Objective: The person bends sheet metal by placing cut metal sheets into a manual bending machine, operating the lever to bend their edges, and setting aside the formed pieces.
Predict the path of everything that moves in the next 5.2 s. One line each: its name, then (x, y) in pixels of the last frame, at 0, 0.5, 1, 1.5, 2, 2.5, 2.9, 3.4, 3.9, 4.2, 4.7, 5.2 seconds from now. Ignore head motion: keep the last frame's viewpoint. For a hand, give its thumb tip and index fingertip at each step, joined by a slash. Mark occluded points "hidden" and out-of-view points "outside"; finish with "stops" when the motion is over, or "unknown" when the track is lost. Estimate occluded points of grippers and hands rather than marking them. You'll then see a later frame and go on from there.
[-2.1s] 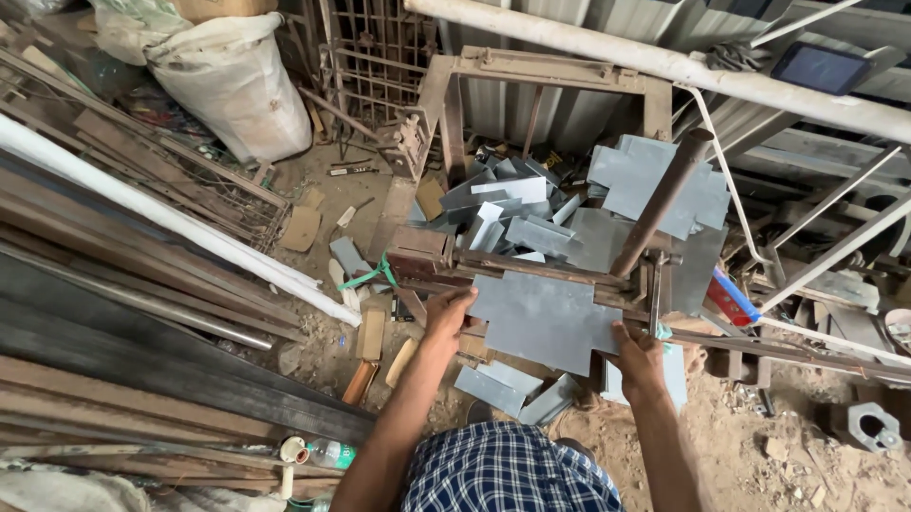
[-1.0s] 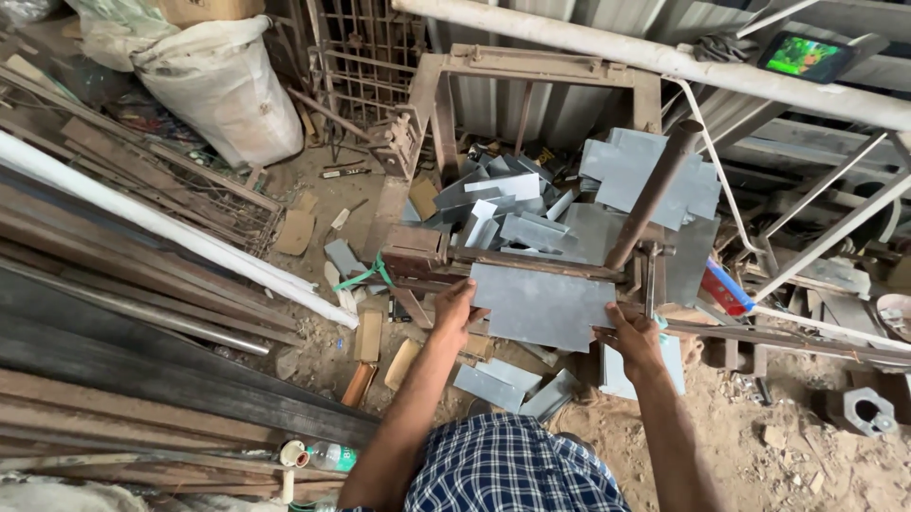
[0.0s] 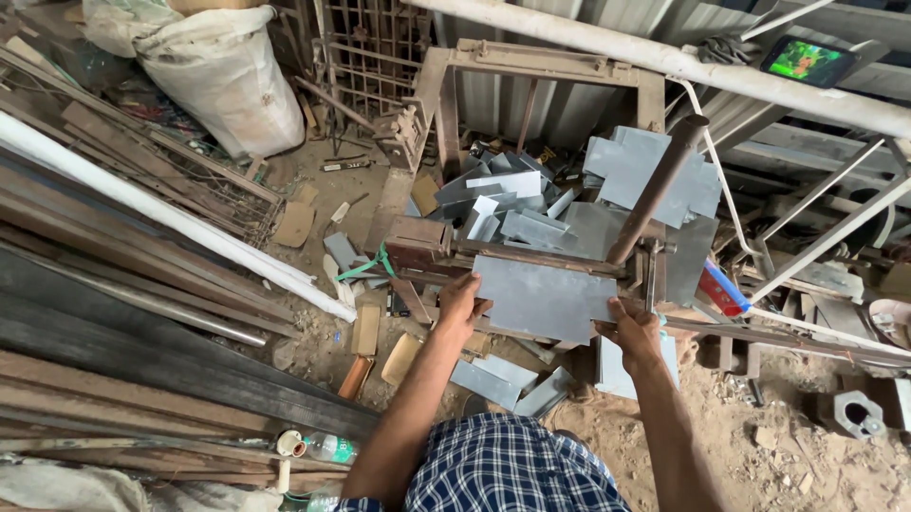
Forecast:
rusty bending machine lever: (656, 191) (656, 191) (656, 191) (656, 191) (656, 191) (645, 223) (650, 263) (654, 263) (655, 266) (655, 283) (604, 332) (616, 346)
left hand: (477, 275)/(482, 274) (475, 274)/(480, 272) (475, 274)/(480, 272) (476, 274)/(479, 272) (509, 309)/(510, 313) (494, 318)/(495, 322) (500, 319)/(501, 324) (502, 318)/(503, 324) (498, 319)/(501, 324) (501, 317)/(504, 324) (506, 311)/(508, 319) (495, 303)/(502, 316)
right hand: (612, 299)/(607, 303) (612, 295)/(606, 301) (611, 298)/(604, 301) (617, 295)/(617, 298) (669, 141)/(733, 100) (656, 201)/(677, 187) (665, 259)/(685, 256) (629, 213)/(660, 230) (617, 273)/(612, 274) (616, 291)/(611, 273) (589, 382)/(605, 340) (659, 349)/(640, 348)

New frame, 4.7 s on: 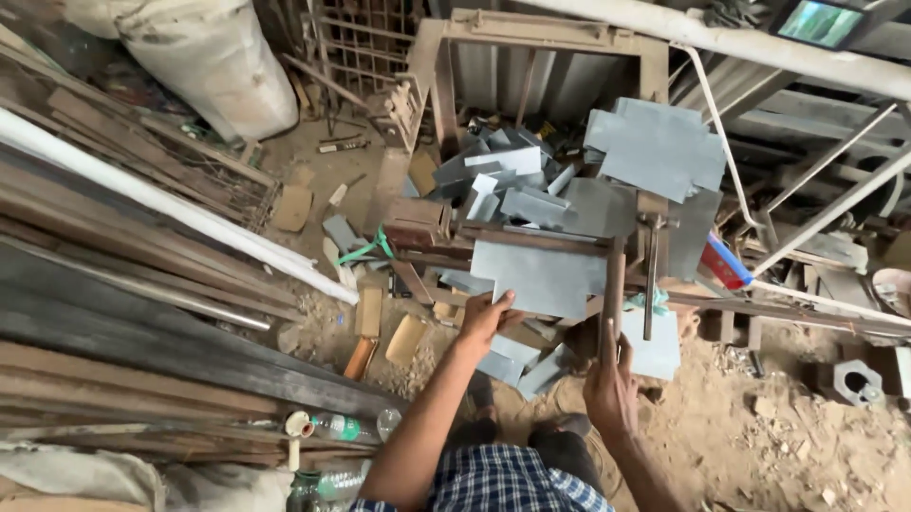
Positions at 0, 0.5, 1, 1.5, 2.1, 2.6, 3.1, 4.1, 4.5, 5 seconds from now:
notched grey metal sheet: (538, 276) (542, 276) (557, 229) (553, 217) (548, 290) (512, 324) (551, 326) (556, 292) (552, 289) (551, 287)
rusty bending machine lever: (612, 313) (624, 327) (678, 179) (676, 170) stops
left hand: (511, 293)/(514, 302) (501, 286)/(508, 298) (558, 261)/(543, 229) (559, 240)/(534, 212) (547, 295)/(526, 268) (481, 348)/(486, 316) (466, 316)/(501, 327) (492, 281)/(492, 288) (490, 279)/(487, 280) (488, 275)/(489, 276)
right hand: (596, 363)/(613, 321) (669, 329)/(648, 328) (658, 225)/(664, 189) (618, 234)/(644, 224) (561, 344)/(575, 348) (594, 309)/(605, 285) (587, 346)/(579, 333) (569, 320)/(561, 319) (568, 315)/(558, 314) (567, 312)/(556, 310)

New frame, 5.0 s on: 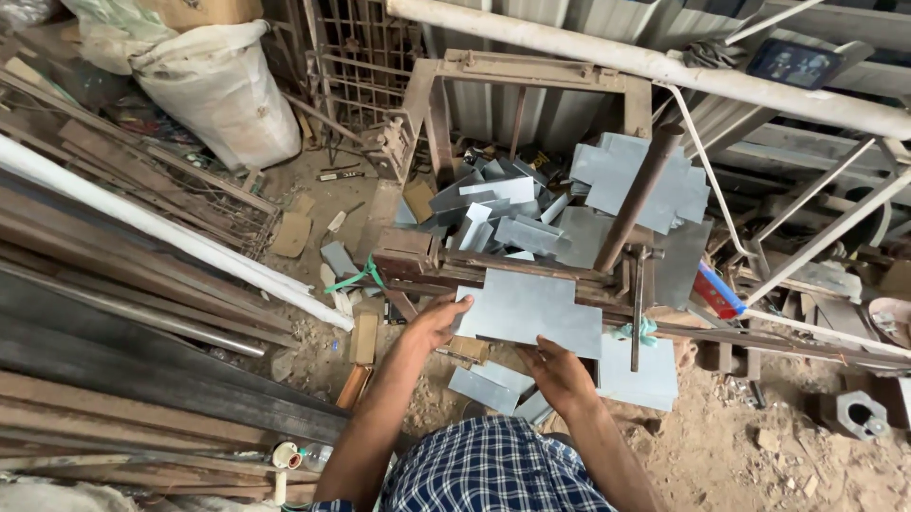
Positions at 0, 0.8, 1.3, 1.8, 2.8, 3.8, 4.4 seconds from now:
left hand: (470, 300)/(471, 301) (473, 298)/(476, 298) (476, 289)/(477, 294) (484, 288)/(488, 293) (482, 276)/(484, 282) (473, 308)/(474, 306) (473, 306)/(476, 307)
right hand: (543, 336)/(534, 334) (554, 331)/(548, 337) (563, 313)/(546, 315) (475, 430)/(489, 424) (476, 386)/(479, 378) (608, 325)/(602, 327) (607, 327)/(600, 330)

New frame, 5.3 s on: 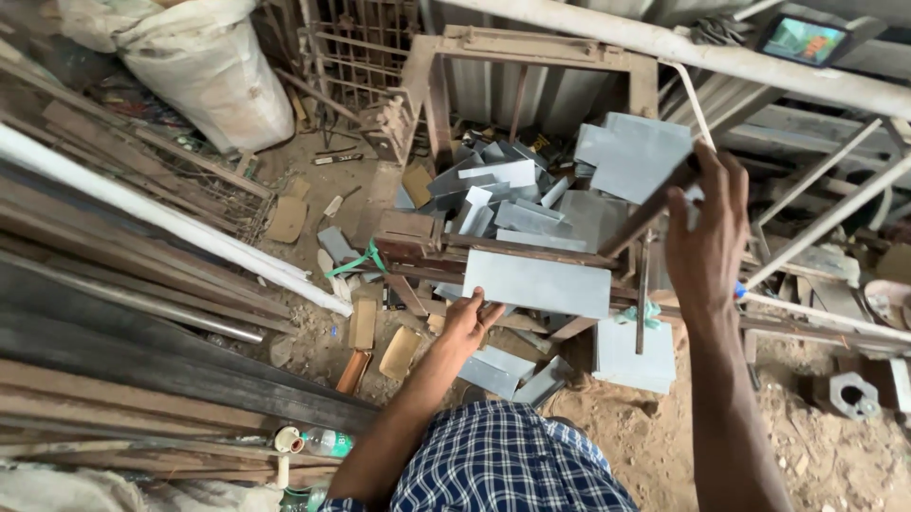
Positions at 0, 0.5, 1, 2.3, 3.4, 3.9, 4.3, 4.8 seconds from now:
notched grey metal sheet: (537, 283) (526, 282) (527, 278) (528, 280) (532, 280) (526, 275) (528, 274) (522, 262)
rusty bending machine lever: (653, 203) (638, 223) (640, 242) (651, 253) (612, 318) (597, 319) (601, 319) (611, 331)
left hand: (478, 289)/(487, 298) (467, 291)/(476, 297) (469, 286)/(477, 291) (512, 293)/(514, 293) (515, 291)/(517, 292) (513, 285)/(516, 283) (515, 284)/(517, 286) (506, 267)/(503, 268)
right hand: (671, 192)/(710, 144) (658, 221)/(674, 181) (651, 249)/(677, 222) (623, 266)/(608, 265) (581, 359)/(615, 296) (578, 371)/(604, 329) (575, 353)/(606, 320) (585, 418)/(553, 374)

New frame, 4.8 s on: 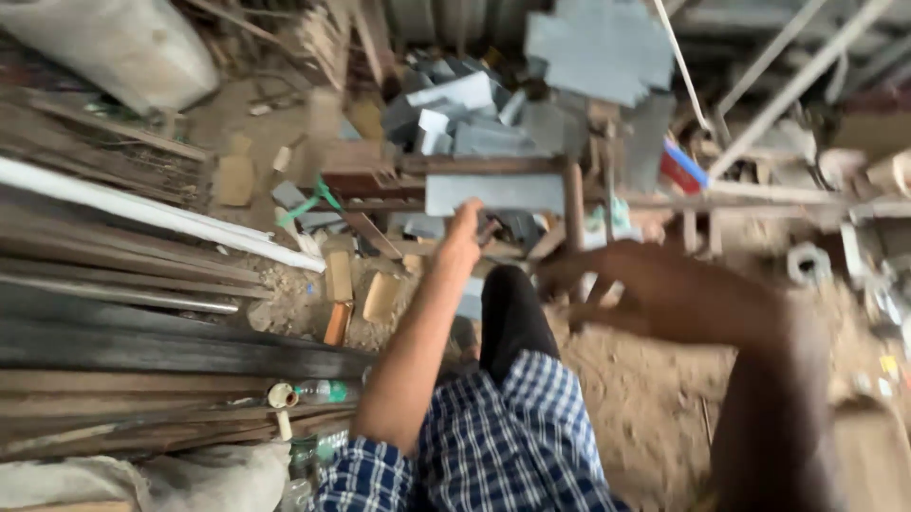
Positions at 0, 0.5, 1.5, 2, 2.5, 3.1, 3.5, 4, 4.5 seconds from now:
notched grey metal sheet: (494, 193) (506, 204) (506, 204) (506, 204) (506, 204) (518, 188) (525, 184) (519, 192) (470, 163)
rusty bending machine lever: (575, 235) (586, 245) (581, 244) (586, 247) (580, 259) (623, 182) (613, 88) stops
left hand: (478, 201)/(477, 203) (404, 255)/(421, 232) (135, 154)/(123, 48) (36, 142)/outside (297, 222)/(220, 193) (509, 231)/(532, 180) (524, 217)/(533, 148) (513, 220)/(529, 155) (493, 188)/(494, 151)
right hand: (552, 324)/(519, 287) (560, 271)/(607, 233) (567, 302)/(595, 251) (575, 299)/(603, 251) (586, 306)/(614, 278) (688, 197)/(649, 175) (586, 199)/(602, 179) (570, 214)/(588, 220) (582, 287)/(581, 266)

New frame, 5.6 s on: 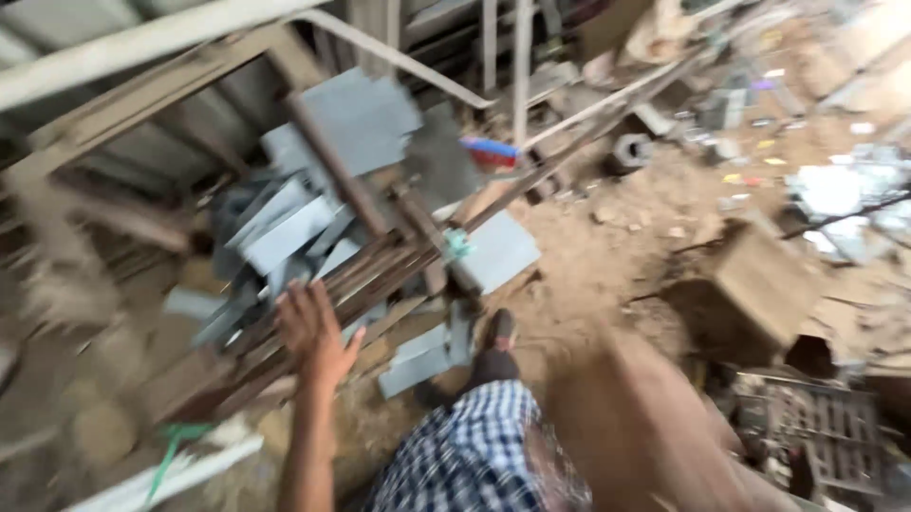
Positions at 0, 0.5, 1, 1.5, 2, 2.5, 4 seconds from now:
notched grey metal sheet: (346, 128) (346, 128) (346, 128) (334, 134) (478, 124) (388, 317) (363, 336)
left hand: (360, 330)/(312, 283) (359, 329)/(307, 279) (353, 347)/(300, 294) (358, 341)/(309, 287) (360, 342)/(303, 297) (334, 391)/(345, 373) (289, 371)/(292, 364)
right hand: (524, 332)/(523, 321) (442, 259)/(439, 259) (347, 194)/(329, 159) (370, 165)/(361, 163) (525, 150)/(521, 145) (434, 350)/(427, 325) (419, 299)/(416, 291)

